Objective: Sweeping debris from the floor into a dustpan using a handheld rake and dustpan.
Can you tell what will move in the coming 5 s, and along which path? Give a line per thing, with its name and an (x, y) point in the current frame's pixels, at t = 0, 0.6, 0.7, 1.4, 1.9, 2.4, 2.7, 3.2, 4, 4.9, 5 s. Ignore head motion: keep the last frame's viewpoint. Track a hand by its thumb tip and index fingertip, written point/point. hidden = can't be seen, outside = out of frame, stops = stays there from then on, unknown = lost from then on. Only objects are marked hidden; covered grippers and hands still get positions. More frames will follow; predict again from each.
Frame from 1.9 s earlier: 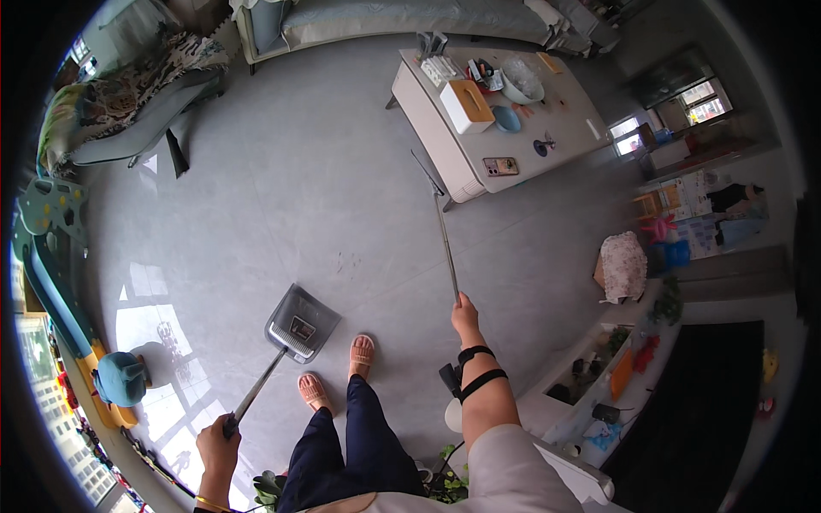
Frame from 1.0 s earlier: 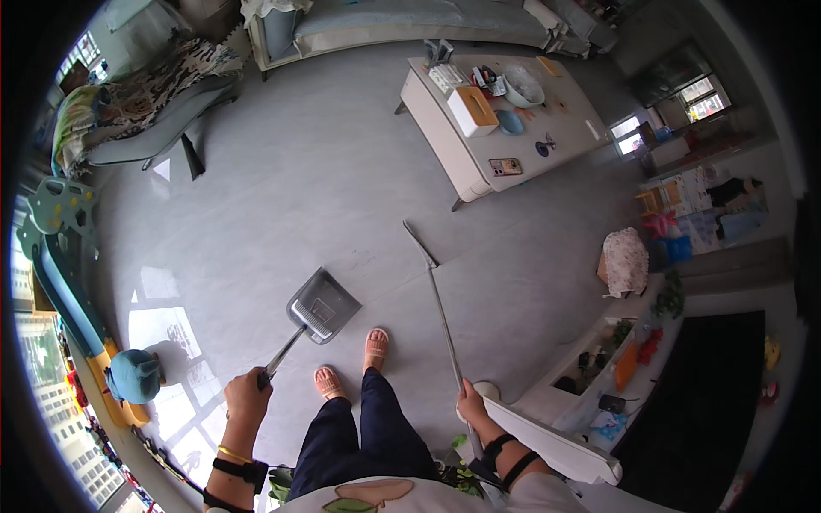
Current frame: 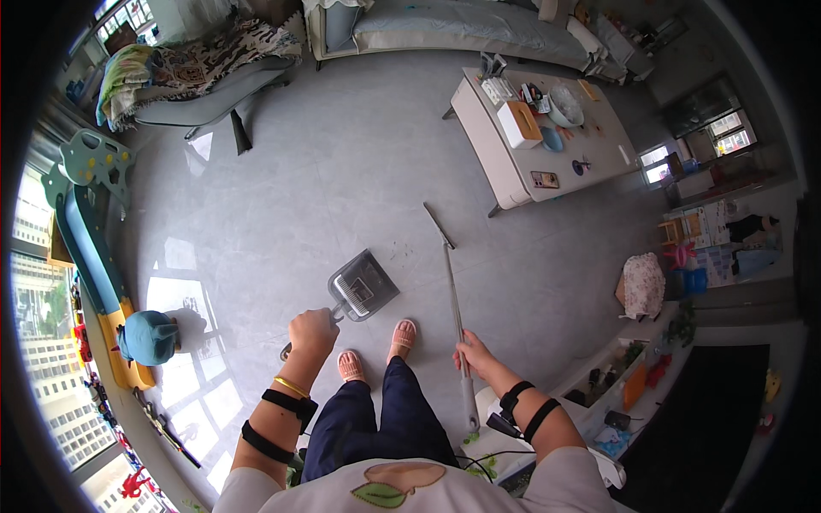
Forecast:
gray long-handled dustpan: (361, 287) (358, 293) (358, 293) (346, 301) (334, 308) (317, 317) (315, 322) (288, 335) (280, 341) (240, 325) (240, 325)
gray long-handled squeegee broom: (455, 308) (417, 343) (425, 349) (452, 321) (413, 358) (395, 357) (417, 337) (375, 322) (372, 357) (324, 362) (319, 357)
left hand: (332, 326)/(326, 325) (333, 318)/(326, 316) (332, 319)/(325, 317) (317, 340)/(313, 339) (310, 344)/(307, 343) (301, 361)/(296, 360) (293, 385)/(287, 381) (275, 403)/(268, 397) (276, 413)/(271, 408) (303, 408)/(293, 398) (304, 407)/(294, 397)
right hand: (459, 347)/(464, 330) (441, 380)/(436, 365) (448, 384)/(440, 371) (453, 343)/(451, 338) (437, 389)/(427, 377) (424, 389)/(420, 372) (437, 366)/(433, 351) (392, 349)/(390, 335) (419, 387)/(413, 369) (408, 387)/(393, 364) (408, 384)/(392, 362)

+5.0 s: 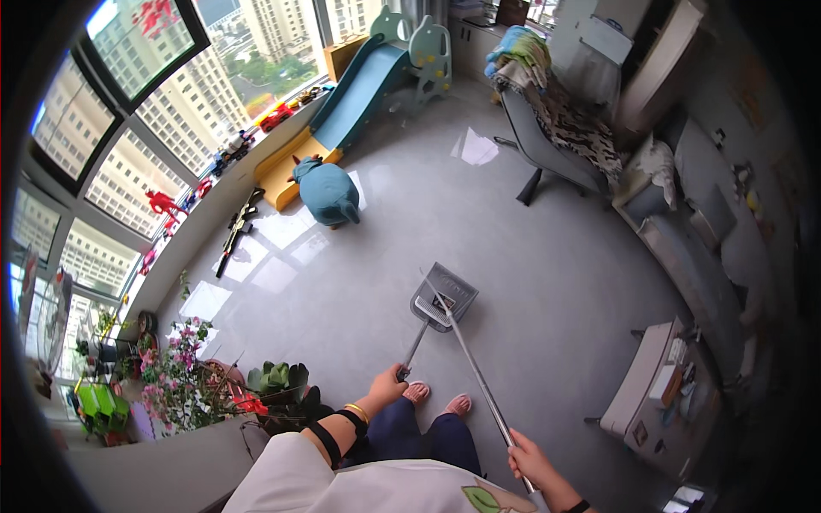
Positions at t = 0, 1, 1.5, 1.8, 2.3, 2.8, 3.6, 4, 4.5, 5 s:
gray long-handled dustpan: (443, 298) (452, 289) (406, 281) (375, 261) (352, 246) (352, 228) (337, 204) (297, 222) (243, 249) (204, 263)
gray long-handled squeegee broom: (480, 381) (547, 349) (528, 301) (496, 257) (473, 184) (479, 138) (419, 94) (360, 63) (263, 118) (198, 190)
left hand: (404, 384)/(404, 370) (420, 392)/(416, 381) (403, 353)/(398, 343) (382, 327)/(378, 322) (362, 319)/(353, 313) (350, 290)/(345, 288) (379, 247)/(371, 252) (356, 253)/(347, 257) (288, 276)/(284, 281) (240, 270)/(239, 278)
right hand: (511, 451)/(511, 431) (566, 390)/(563, 376) (554, 325)/(550, 318) (531, 271)/(525, 267) (490, 191)/(489, 194) (483, 142)/(484, 143) (437, 89)/(438, 89) (396, 39)/(388, 51) (275, 100)/(272, 111) (205, 177)/(206, 184)

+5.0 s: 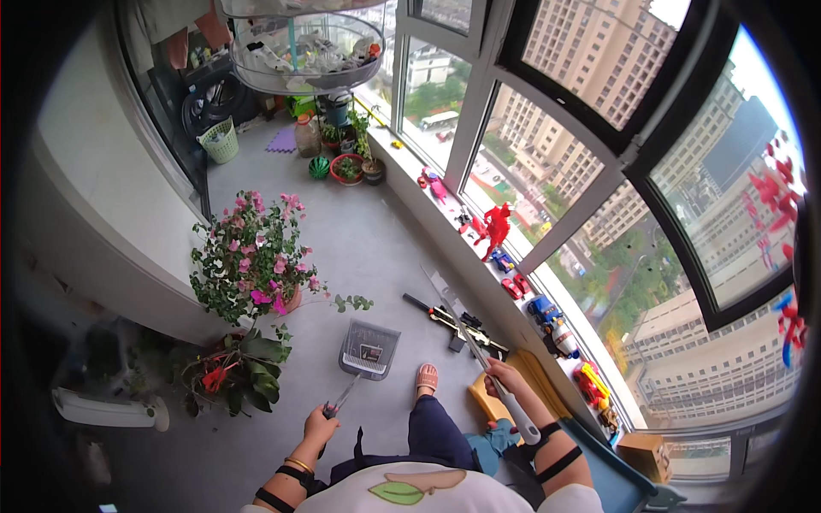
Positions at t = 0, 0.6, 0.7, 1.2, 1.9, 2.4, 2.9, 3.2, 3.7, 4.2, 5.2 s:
gray long-handled dustpan: (368, 351) (375, 293) (370, 292) (365, 278) (365, 272) (371, 280) (365, 283) (357, 299) (358, 327) (356, 344) (361, 409)
gray long-handled squeegee broom: (475, 349) (462, 274) (449, 276) (411, 290) (409, 194) (442, 244) (409, 235) (356, 220) (391, 249) (426, 284) (393, 320)
left hand: (337, 421)/(332, 411) (355, 361)/(348, 354) (351, 358)/(344, 352) (358, 333)/(353, 329) (379, 350)/(367, 347) (377, 358)/(367, 356) (384, 366)/(372, 364) (403, 381)/(390, 382) (407, 406)/(397, 405) (393, 429)/(381, 428) (411, 466)/(400, 466)
right hand: (487, 369)/(484, 358) (463, 289)/(460, 284) (452, 297)/(449, 292) (440, 304)/(434, 301) (417, 204)/(417, 201) (475, 268)/(471, 258) (448, 247)/(438, 241) (370, 227)/(367, 225) (435, 254)/(425, 250) (472, 289)/(463, 285) (415, 324)/(408, 320)

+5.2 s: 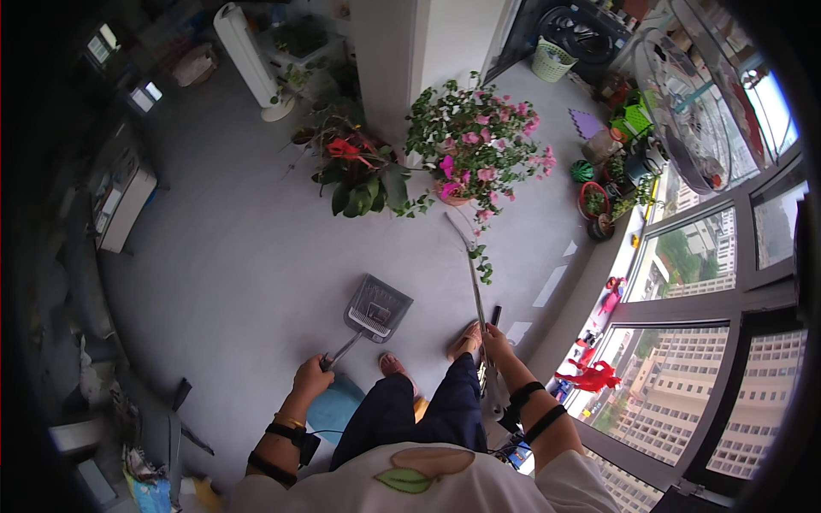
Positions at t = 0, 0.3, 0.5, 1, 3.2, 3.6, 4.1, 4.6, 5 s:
gray long-handled dustpan: (377, 309) (365, 309) (357, 311) (331, 312) (204, 336) (200, 334) (195, 320) (177, 272) (158, 189)
gray long-handled squeegee broom: (480, 310) (443, 342) (434, 342) (417, 330) (234, 287) (233, 273) (235, 267) (221, 223) (202, 159)
left hand: (330, 375)/(327, 363) (331, 373)/(328, 364) (326, 377)/(322, 369) (308, 380)/(305, 371) (222, 390)/(223, 386) (256, 417)/(250, 414) (258, 400)/(258, 397) (199, 356)/(201, 357) (154, 268)/(155, 264)
right hand: (483, 333)/(483, 325) (463, 377)/(461, 366) (466, 375)/(462, 365) (435, 356)/(433, 342) (253, 283)/(256, 279) (247, 275)/(250, 269) (246, 266)/(254, 260) (232, 226)/(234, 226) (210, 162)/(212, 161)

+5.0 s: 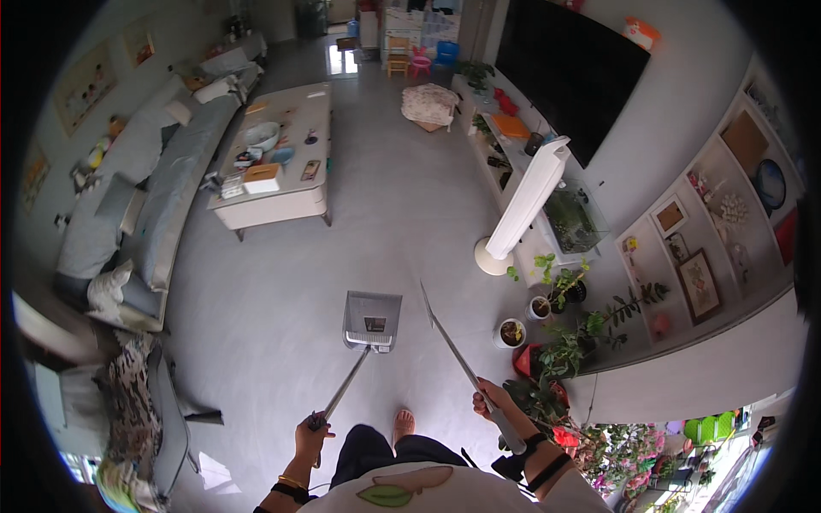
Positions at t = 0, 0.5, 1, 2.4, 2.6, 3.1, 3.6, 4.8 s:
gray long-handled dustpan: (372, 322) (394, 218) (407, 130) (349, 42) (332, 42) (308, 48) (301, 55) (303, 45)
gray long-handled squeegee broom: (463, 364) (478, 285) (461, 170) (388, 55) (380, 54) (360, 48) stops
left hand: (325, 428)/(324, 417) (338, 282)/(337, 276) (365, 172)/(364, 173) (355, 61)/(352, 65) (346, 60)/(343, 64) (341, 61)/(340, 64) (342, 62)/(343, 62) (345, 52)/(346, 51)
right hand: (476, 386)/(476, 384) (489, 297)/(487, 300) (479, 181)/(480, 183) (403, 53)/(404, 53) (391, 50)/(392, 51) (367, 42)/(369, 42) (359, 40)/(361, 39) (360, 41)/(362, 40)

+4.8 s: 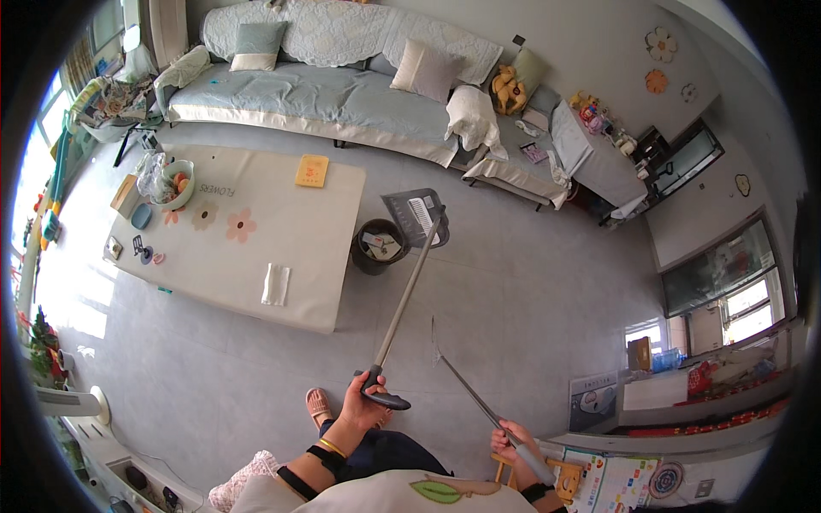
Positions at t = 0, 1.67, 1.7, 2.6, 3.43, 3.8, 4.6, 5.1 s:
gray long-handled dustpan: (418, 219) (442, 355) (441, 356) (441, 344) (432, 338) (428, 304) (419, 311) (404, 317)
gray long-handled squeegee broom: (482, 405) (534, 425) (532, 428) (538, 392) (525, 370) (536, 329) (522, 287) (506, 296)
left hand: (366, 369)/(379, 377) (456, 419)/(448, 388) (457, 420)/(449, 388) (472, 401)/(469, 377) (480, 387)/(465, 356) (337, 351)/(327, 344) (304, 432)/(302, 432) (234, 460)/(231, 458)
right hand: (502, 421)/(503, 427) (567, 438)/(550, 429) (564, 439)/(546, 430) (571, 396)/(547, 395) (483, 368)/(487, 358) (497, 332)/(499, 323) (488, 301)/(486, 306) (496, 317)/(502, 316)

